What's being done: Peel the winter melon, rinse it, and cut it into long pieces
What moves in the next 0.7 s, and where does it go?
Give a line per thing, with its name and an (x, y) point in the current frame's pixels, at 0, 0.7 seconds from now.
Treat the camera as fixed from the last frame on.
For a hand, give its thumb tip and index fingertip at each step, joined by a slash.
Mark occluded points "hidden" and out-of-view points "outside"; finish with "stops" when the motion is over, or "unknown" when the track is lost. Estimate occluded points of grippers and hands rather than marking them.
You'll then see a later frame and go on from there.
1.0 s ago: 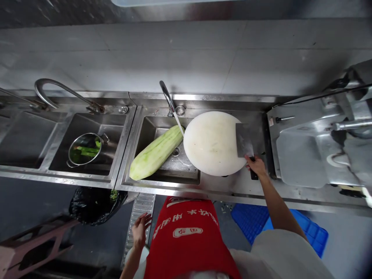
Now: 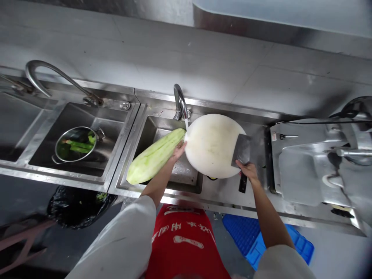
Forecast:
steel cleaver with black handle: (242, 153) (195, 153)
left hand: (187, 141)/(184, 141) (131, 221)/(132, 221)
right hand: (237, 161)/(242, 168) (200, 161)/(208, 159)

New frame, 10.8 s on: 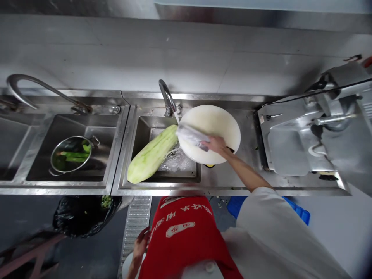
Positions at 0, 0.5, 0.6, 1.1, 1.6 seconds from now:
steel cleaver with black handle: (195, 139) (212, 135) (199, 140) (210, 131) (228, 136)
right hand: (202, 142)/(209, 140) (215, 142)/(222, 144) (203, 146)/(209, 146) (216, 139)/(222, 141) (228, 144)/(234, 147)

